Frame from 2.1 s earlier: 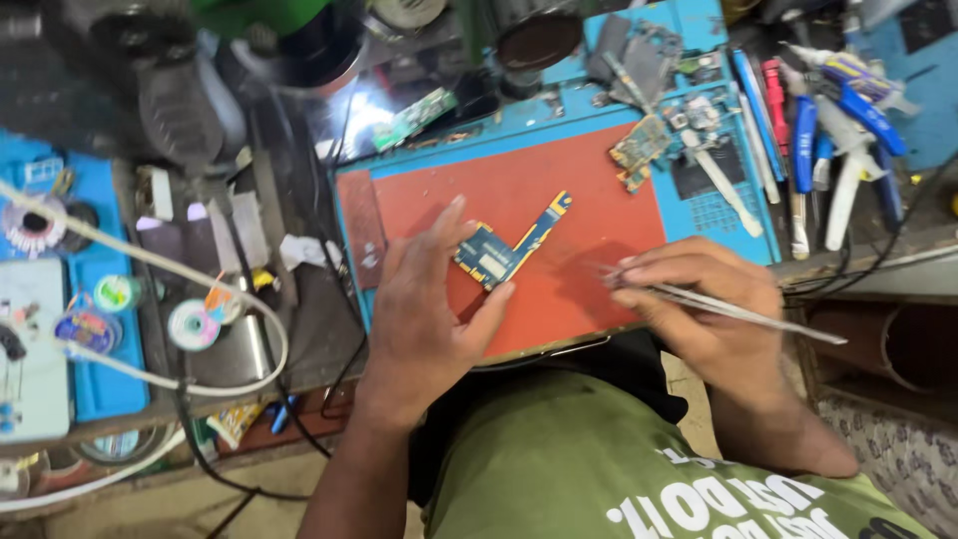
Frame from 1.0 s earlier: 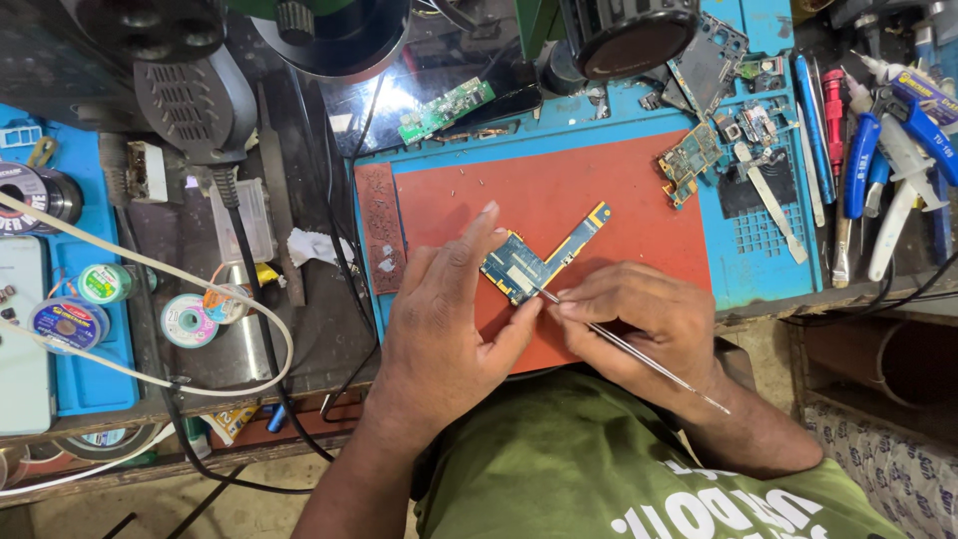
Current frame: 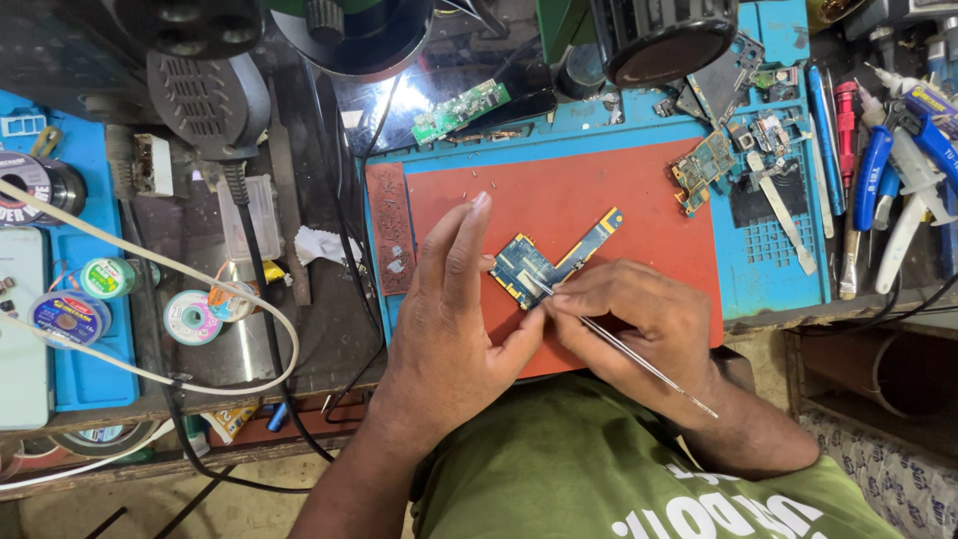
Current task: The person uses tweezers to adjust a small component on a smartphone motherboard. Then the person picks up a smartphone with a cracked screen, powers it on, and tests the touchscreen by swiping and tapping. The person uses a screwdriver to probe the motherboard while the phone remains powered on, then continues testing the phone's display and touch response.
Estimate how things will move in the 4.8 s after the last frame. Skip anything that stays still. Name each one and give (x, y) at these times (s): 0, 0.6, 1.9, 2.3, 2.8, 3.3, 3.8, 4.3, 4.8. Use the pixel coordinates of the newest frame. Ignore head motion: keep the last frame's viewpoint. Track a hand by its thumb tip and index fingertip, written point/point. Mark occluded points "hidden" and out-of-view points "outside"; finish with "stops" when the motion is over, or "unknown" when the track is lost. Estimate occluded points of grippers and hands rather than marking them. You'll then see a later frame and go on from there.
blue L-shaped motherboard: (542, 268) (539, 266) (538, 262) (537, 259) (534, 259) (546, 280) (574, 292) stops
metal tweezers: (626, 349) (617, 341) (610, 341) (609, 331) (604, 324) (636, 273) (670, 218) (684, 242) (684, 242)
left hand: (538, 310)/(479, 193) (534, 315)/(472, 196) (530, 313)/(467, 195) (529, 314)/(466, 195) (530, 317)/(471, 198) (545, 330)/(498, 218) (488, 372)/(476, 356) outside outside
right hand: (557, 314)/(563, 298) (546, 305)/(549, 289) (533, 304)/(539, 291) (537, 295)/(534, 281) (534, 288)/(534, 271) (694, 304)/(720, 262) (721, 285)/(734, 272) (698, 389)/(708, 373) (711, 393)/(720, 382)

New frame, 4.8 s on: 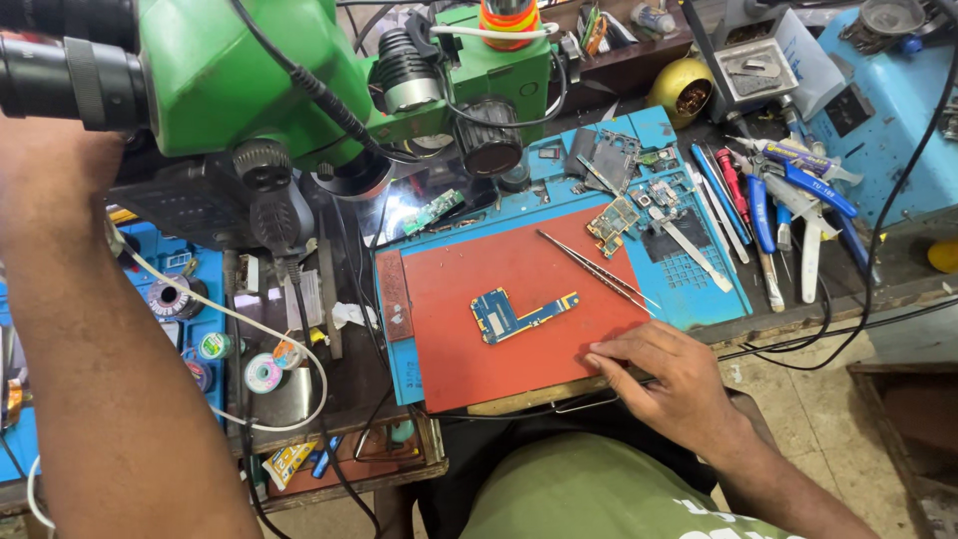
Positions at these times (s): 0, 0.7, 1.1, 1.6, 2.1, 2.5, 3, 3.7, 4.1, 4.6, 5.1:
smartphone with orange rubber band: hidden (339, 361) (481, 355) (471, 359) (467, 338) (469, 337) (469, 340) (470, 340) (468, 339) (425, 393) (407, 401)
left hand: (146, 75)/(108, 85) (390, 410)/(280, 357) (520, 414)/(415, 347) (457, 351)/(454, 312) (457, 331)/(453, 298) (458, 329)/(454, 303) (455, 329)/(454, 313) (458, 329)/(456, 315) (454, 329)/(450, 312) (380, 366)/(402, 340) (369, 375)/(391, 359)
right hand: (597, 362)/(597, 350) (512, 416)/(498, 381) (512, 391)/(505, 378) (541, 346)/(520, 333) (527, 317)/(520, 301) (527, 315)/(520, 299) (528, 313)/(523, 296) (532, 311)/(526, 293) (531, 312)/(525, 293) (520, 425)/(511, 399) (504, 461)/(499, 429)

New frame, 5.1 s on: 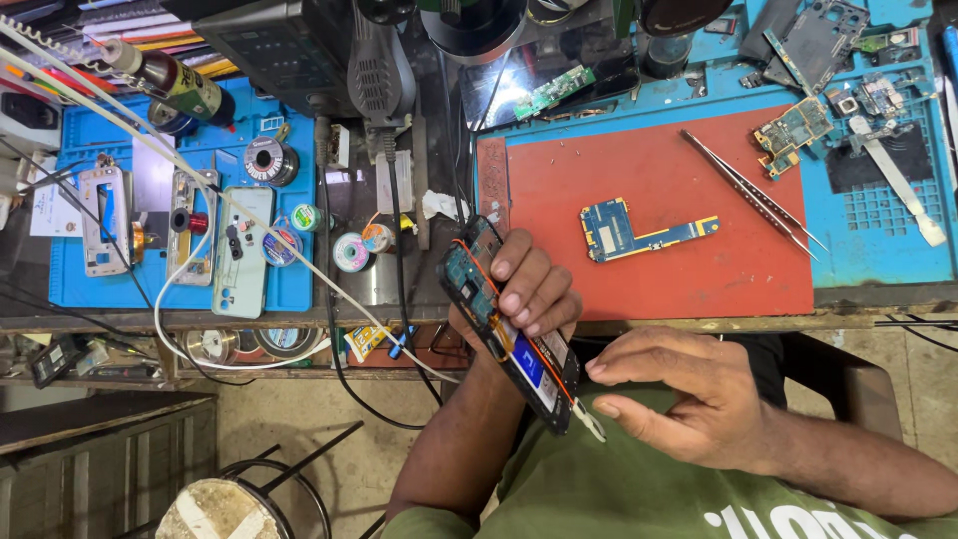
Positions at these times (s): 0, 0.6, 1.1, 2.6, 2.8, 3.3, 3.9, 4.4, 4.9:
smartphone with orange rubber band: (509, 325) (557, 302) (569, 239) (581, 234) (578, 229) (575, 228) (578, 241) stops
left hand: (470, 288)/(495, 274) (529, 285)/(529, 247) (524, 219)/(550, 182) (522, 234)/(597, 204) (520, 228)/(601, 209) (518, 231)/(596, 203) (519, 240)/(586, 217) (520, 240)/(597, 217) (524, 236)/(608, 217)
right hand: (604, 407)/(604, 372) (601, 375)/(618, 332) (638, 315)/(637, 280) (656, 228)/(656, 195) (646, 251)/(681, 242) (679, 227)/(677, 213) (649, 230)/(633, 228) (654, 223)/(637, 227) (656, 221)/(643, 227)

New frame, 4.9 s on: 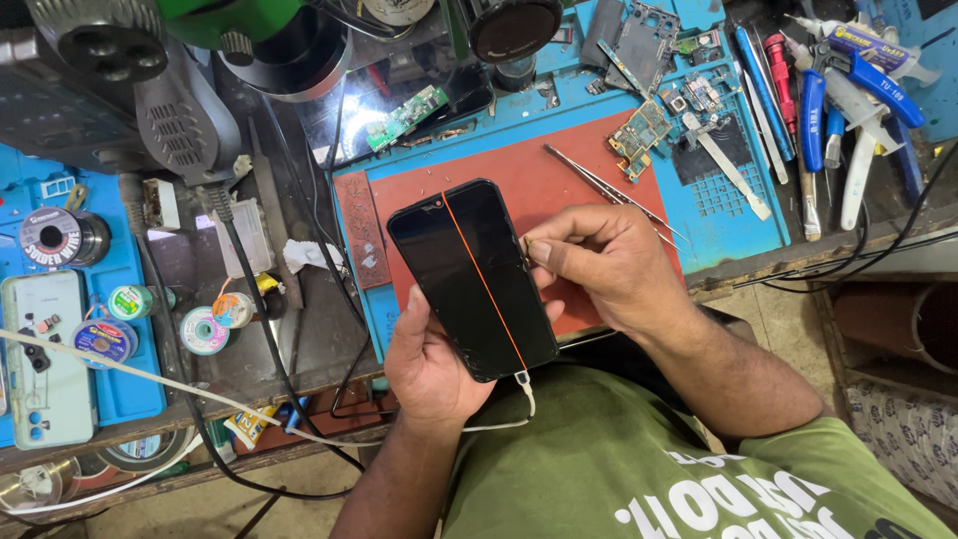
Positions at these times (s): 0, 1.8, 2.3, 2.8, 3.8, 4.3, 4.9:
left hand: (411, 289)/(493, 253) (410, 278)/(477, 231) (409, 275)/(479, 227) (407, 278)/(476, 231) (417, 285)/(468, 240) (418, 288)/(478, 240) (395, 296)/(461, 237)

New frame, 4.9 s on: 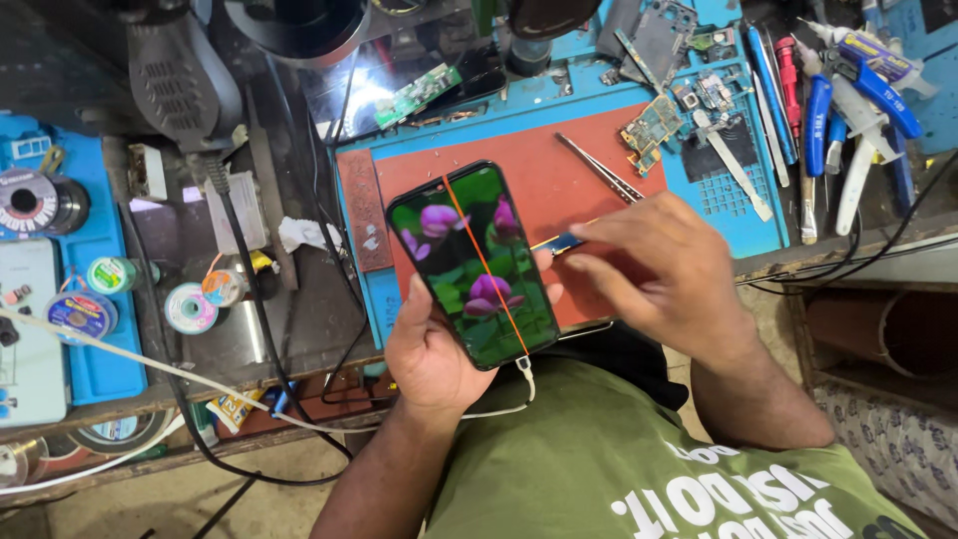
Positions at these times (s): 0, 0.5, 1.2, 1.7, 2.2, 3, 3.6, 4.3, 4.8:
left hand: (409, 278)/(479, 221) (395, 270)/(466, 222) (401, 278)/(468, 230) (399, 285)/(466, 244) (400, 285)/(469, 241) (402, 286)/(473, 246) (400, 285)/(473, 242) stops
right hand: (583, 265)/(587, 236) (586, 253)/(595, 209) (559, 246)/(544, 222) (531, 247)/(516, 250) (532, 247)/(517, 247) (534, 245)/(522, 242) (533, 245)/(518, 240) (538, 243)/(516, 237) (649, 217)/(662, 196)

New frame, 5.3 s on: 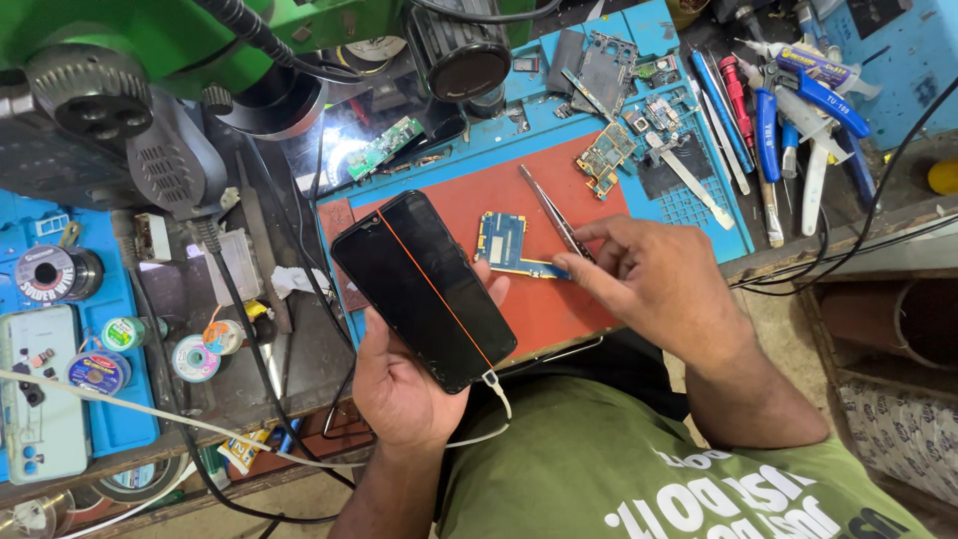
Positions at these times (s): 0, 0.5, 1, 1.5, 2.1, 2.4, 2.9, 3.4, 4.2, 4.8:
metal tweezers: (563, 225) (563, 217) (580, 214) stops
smartphone with orange rubber band: (424, 290) (417, 293) (411, 298) (405, 293) (414, 277) (418, 267) (419, 258) stops
black-handled soldering iron: hidden hidden hidden hidden (663, 257) (645, 256) (625, 251) (620, 245) (618, 236) (622, 223)
left hand: (365, 310)/(418, 257) (356, 319)/(404, 259) (352, 322)/(395, 263) (348, 317)/(393, 256) (358, 299)/(409, 235) (363, 290)/(407, 231) (366, 280)/(415, 225) (366, 278)/(418, 224) (366, 280)/(421, 225) (370, 286)/(412, 232)
right hand: (564, 261)/(582, 239) (571, 237)/(588, 230) unknown

